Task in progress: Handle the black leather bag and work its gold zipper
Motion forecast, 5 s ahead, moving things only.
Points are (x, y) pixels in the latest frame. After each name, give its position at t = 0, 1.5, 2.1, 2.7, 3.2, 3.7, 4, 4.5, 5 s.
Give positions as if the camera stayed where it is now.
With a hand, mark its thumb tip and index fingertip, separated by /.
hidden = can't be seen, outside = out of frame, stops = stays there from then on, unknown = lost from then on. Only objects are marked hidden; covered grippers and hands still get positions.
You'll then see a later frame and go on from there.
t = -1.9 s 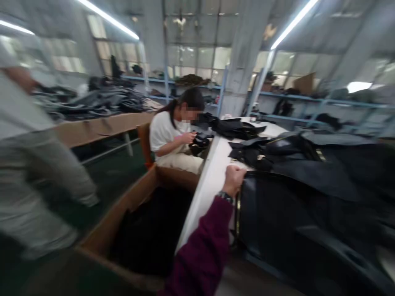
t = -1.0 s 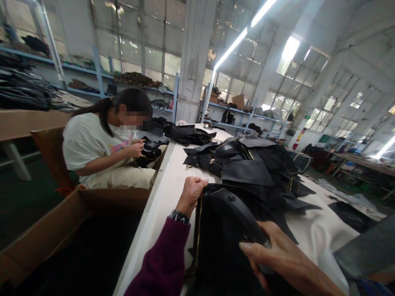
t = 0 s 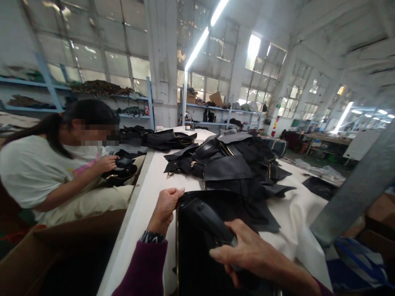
black leather bag with gold zipper: (207, 259) (233, 247) (232, 255) (220, 257) (218, 257) (220, 250) stops
black handheld trimmer with hose: (213, 222) hidden (261, 217) (293, 254) (269, 252) (268, 215) (253, 214) (261, 201) (253, 215)
left hand: (189, 189)/(182, 198) (219, 202)/(219, 209) (229, 212)/(231, 222) (241, 263)/(246, 249) (232, 272)/(238, 255) (232, 268)/(238, 254) (234, 268)/(237, 254) (234, 268)/(237, 255) (230, 266)/(237, 253)

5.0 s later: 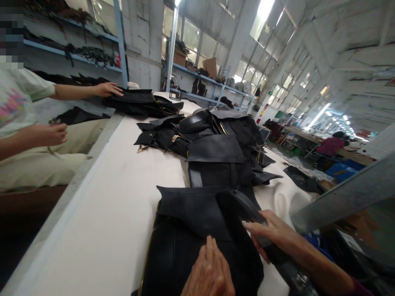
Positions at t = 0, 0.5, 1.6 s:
black handheld trimmer with hose: (248, 210) (238, 207) (265, 227)
left hand: (210, 263)/(218, 246) (210, 262)/(217, 246) (218, 270)/(226, 258)
right hand: (242, 222)/(255, 242) (231, 213)/(238, 226) (262, 249)/(274, 269)

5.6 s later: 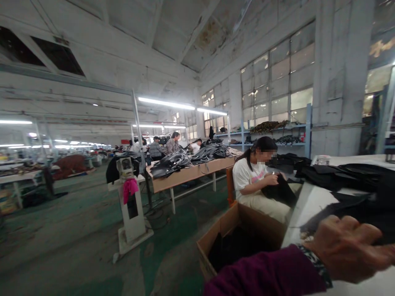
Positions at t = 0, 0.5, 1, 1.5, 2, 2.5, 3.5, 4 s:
black leather bag with gold zipper: (352, 212) outside outside outside outside outside outside outside
left hand: (383, 251)/outside outside outside outside/(366, 283) (364, 288)/outside (350, 273)/(348, 273) (355, 275)/(358, 269) (363, 282)/(367, 275)

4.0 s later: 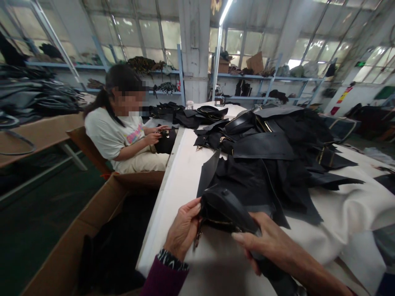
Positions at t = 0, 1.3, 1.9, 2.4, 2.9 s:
black leather bag with gold zipper: (238, 187) (238, 190) (232, 188) (228, 188) (237, 194)
black handheld trimmer with hose: (233, 210) (238, 219) (238, 222) (243, 222) (234, 227)
left hand: (206, 203)/(208, 195) (202, 204)/(204, 193) (200, 201)/(200, 190) (196, 199)/(196, 188) (201, 201)/(203, 192)
right hand: (232, 233)/(235, 234) (240, 249)/(239, 231) (242, 250)/(243, 233) (244, 256)/(242, 254) (238, 265)/(238, 237)

